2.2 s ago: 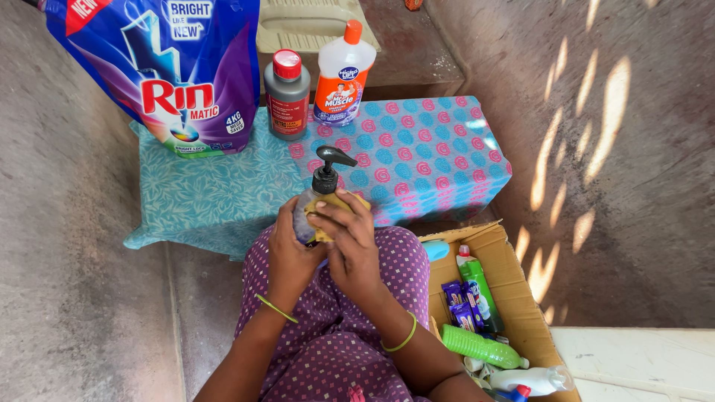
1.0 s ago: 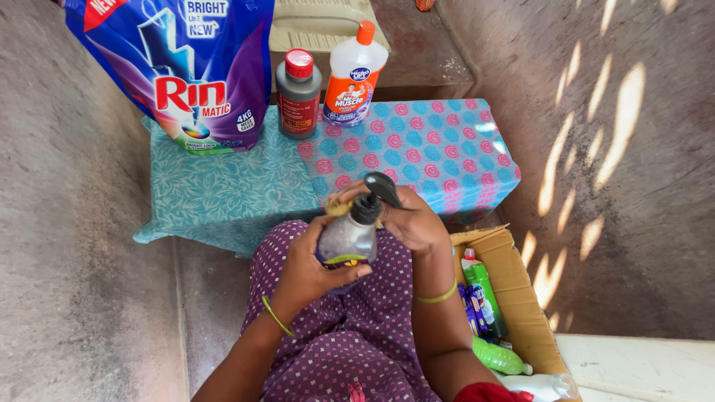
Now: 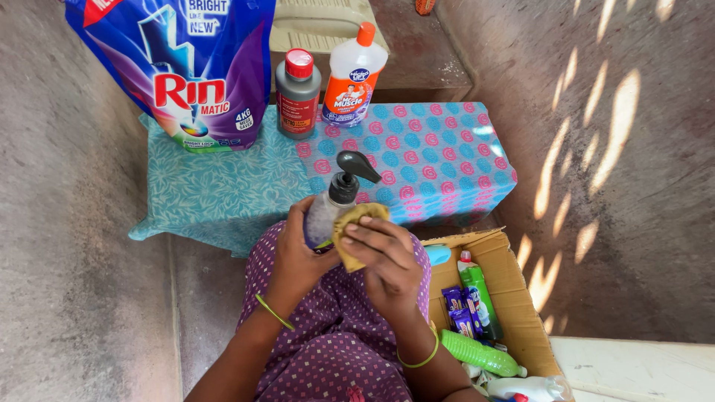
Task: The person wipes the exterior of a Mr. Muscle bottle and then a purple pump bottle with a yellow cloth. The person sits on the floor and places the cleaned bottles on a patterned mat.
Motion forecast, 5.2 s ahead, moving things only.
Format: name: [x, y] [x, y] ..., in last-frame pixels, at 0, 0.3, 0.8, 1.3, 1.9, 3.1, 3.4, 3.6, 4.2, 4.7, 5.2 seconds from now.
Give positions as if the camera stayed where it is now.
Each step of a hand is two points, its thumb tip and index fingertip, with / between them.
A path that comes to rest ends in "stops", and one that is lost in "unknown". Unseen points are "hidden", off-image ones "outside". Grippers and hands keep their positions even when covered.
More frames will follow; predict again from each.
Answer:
purple hand wash pump bottle: [330, 216] [332, 216] [336, 206] [324, 199] [325, 197] [262, 189] [320, 230] [318, 227] [324, 219] [317, 230] [307, 217]
yellow cloth: [356, 232] [361, 224] [357, 199] [335, 218] [342, 174] [319, 234] [356, 221] [352, 250] [350, 232] [342, 223] [338, 245]
left hand: [351, 245]/[317, 199] [352, 244]/[316, 197] [336, 233]/[324, 188] [293, 215]/[309, 180] [300, 209]/[309, 174] [265, 230]/[259, 186] [315, 263]/[308, 205] [311, 256]/[308, 198] [310, 232]/[303, 194] [311, 246]/[306, 206] [300, 230]/[295, 197]
right hand: [365, 254]/[346, 242] [361, 234]/[348, 230] [348, 215]/[387, 171] [333, 242]/[321, 218] [355, 192]/[346, 163] [318, 246]/[324, 215] [362, 244]/[363, 218] [348, 262]/[357, 239] [350, 255]/[354, 228] [351, 245]/[344, 220] [341, 259]/[337, 238]

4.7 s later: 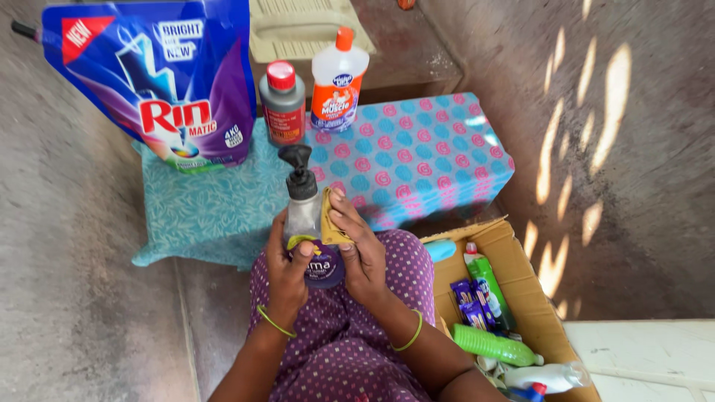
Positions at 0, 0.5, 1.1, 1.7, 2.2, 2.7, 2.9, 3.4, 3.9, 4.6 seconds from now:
purple hand wash pump bottle: [308, 229] [298, 217] [288, 194] [298, 184] [299, 187] [306, 204] [308, 205] [309, 196] [310, 196] [306, 207]
yellow cloth: [333, 220] [331, 242] [335, 224] [331, 224] [327, 214] [323, 196] [323, 194] [309, 226] [311, 243] [332, 206]
left hand: [303, 245]/[297, 206] [291, 230]/[286, 198] [272, 208]/[274, 170] [285, 183]/[289, 152] [278, 183]/[300, 158] [277, 182]/[306, 168] [278, 183]/[310, 170] [279, 175]/[314, 171] [285, 179]/[309, 171] [281, 187]/[305, 177]
right hand: [344, 241]/[334, 216] [336, 256]/[330, 235] [325, 248]/[329, 206] [318, 243]/[338, 209] [323, 227]/[305, 213] [322, 216]/[318, 180] [329, 212]/[322, 179] [318, 236]/[302, 219] [323, 251]/[303, 235] [339, 211]/[328, 193]

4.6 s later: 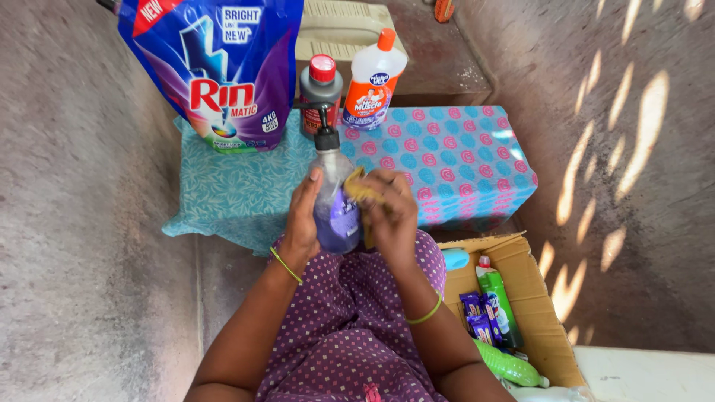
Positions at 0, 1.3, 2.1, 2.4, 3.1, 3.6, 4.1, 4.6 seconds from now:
purple hand wash pump bottle: [334, 195] [332, 196] [327, 183] [328, 188] [330, 191] [330, 205] [339, 213] [341, 217]
yellow cloth: [361, 195] [368, 203] [322, 220] [353, 237] [330, 232] [372, 224] [359, 202] [369, 194]
left hand: [314, 173]/[336, 167] [308, 172]/[338, 168] [298, 162]/[332, 163] [302, 164]/[339, 166] [305, 166]/[342, 169] [300, 177]/[344, 164] [319, 188]/[350, 181] [325, 199]/[345, 184]
right hand: [366, 201]/[359, 182] [358, 201]/[356, 186] [340, 237]/[319, 221] [359, 246]/[343, 237] [346, 246]/[329, 233] [366, 218]/[364, 202] [364, 214]/[358, 198] [367, 191]/[359, 175]

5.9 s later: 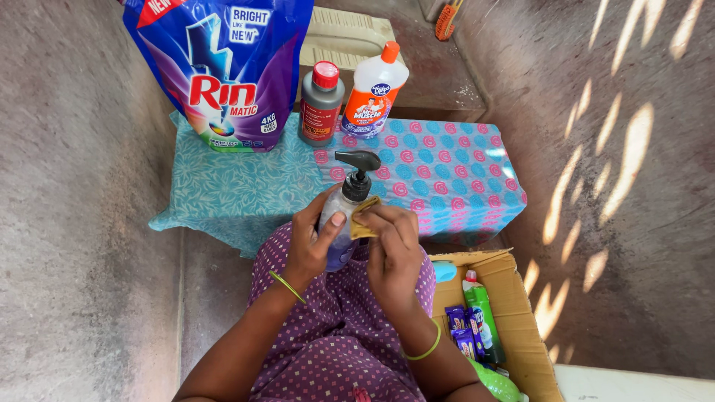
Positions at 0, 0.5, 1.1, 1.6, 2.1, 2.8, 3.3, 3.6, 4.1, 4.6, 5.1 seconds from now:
purple hand wash pump bottle: [341, 221] [342, 219] [335, 194] [322, 196] [349, 225] [350, 226] [351, 225] [338, 209] [353, 229] [346, 216] [345, 217]
yellow cloth: [363, 219] [376, 224] [335, 259] [361, 237] [383, 217] [383, 212] [376, 218] [361, 231] [387, 211] [380, 221] [377, 225]
left hand: [341, 213]/[346, 184] [324, 198]/[343, 182] [297, 174]/[322, 150] [284, 183]/[305, 162] [327, 213]/[339, 187] [330, 213]/[343, 189] [334, 211]/[347, 188] [311, 197]/[331, 177] [340, 225]/[346, 195] [358, 232]/[339, 186] [360, 234]/[338, 189]
right hand: [379, 226]/[368, 209] [379, 216]/[376, 203] [357, 245]/[355, 213] [354, 255]/[365, 227] [391, 237]/[378, 215] [391, 223]/[381, 199] [387, 237]/[376, 210] [375, 245]/[359, 231] [395, 220]/[384, 200] [380, 238]/[373, 210] [379, 239]/[374, 215]

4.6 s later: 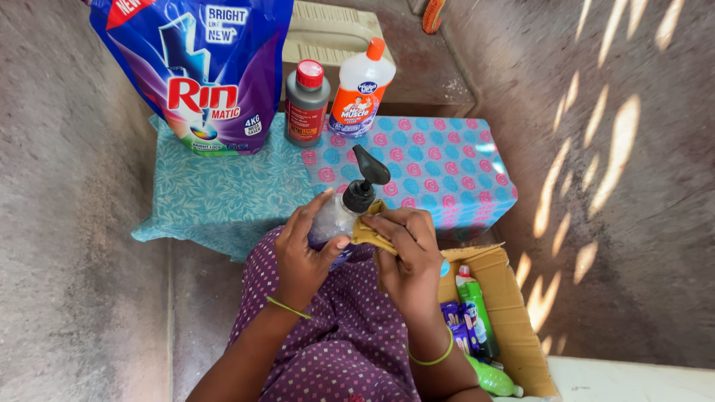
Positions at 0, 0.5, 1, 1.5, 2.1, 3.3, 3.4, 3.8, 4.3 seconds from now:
purple hand wash pump bottle: [336, 223] [335, 224] [334, 224] [336, 217] [344, 214] [355, 231] [353, 227] [342, 220] [352, 247]
yellow cloth: [371, 228] [369, 232] [372, 239] [369, 233] [383, 224] [395, 243] [393, 239] [366, 234] [399, 235]
left hand: [349, 240]/[328, 193] [351, 241]/[328, 195] [359, 262]/[325, 194] [363, 258]/[327, 190] [363, 246]/[331, 184] [368, 264]/[350, 199] [369, 261]/[347, 196] [366, 254]/[338, 192] [345, 264]/[354, 208]
right hand: [372, 244]/[364, 218] [371, 246]/[365, 221] [363, 259]/[366, 231] [376, 249]/[358, 223] [392, 233]/[377, 208] [394, 234]/[387, 228] [392, 236]/[384, 225] [375, 249]/[363, 224] [386, 238]/[386, 231]

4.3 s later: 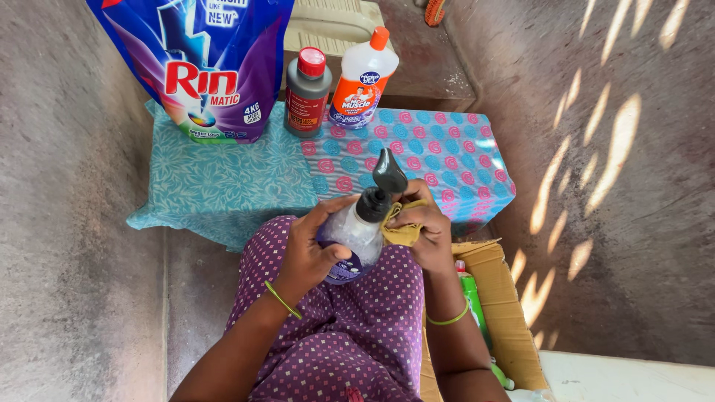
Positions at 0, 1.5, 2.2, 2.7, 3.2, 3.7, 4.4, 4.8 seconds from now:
purple hand wash pump bottle: [353, 237] [334, 210] [340, 216] [340, 212] [341, 221] [335, 220] [348, 204] [332, 205]
yellow cloth: [401, 226] [371, 224] [383, 224] [386, 213] [389, 203] [375, 201] [384, 234] [385, 224]
left hand: [346, 253]/[356, 197] [352, 226]/[336, 176] [369, 233]/[340, 179] [367, 227]/[339, 175] [350, 231]/[350, 188] [324, 219]/[348, 189] [324, 201]/[336, 158] [322, 211]/[328, 175]
right hand: [387, 228]/[388, 221] [379, 241]/[364, 219] [381, 233]/[370, 215] [381, 222]/[376, 207] [382, 212]/[377, 200] [365, 216]/[365, 195] [346, 246]/[373, 209] [377, 230]/[375, 206]

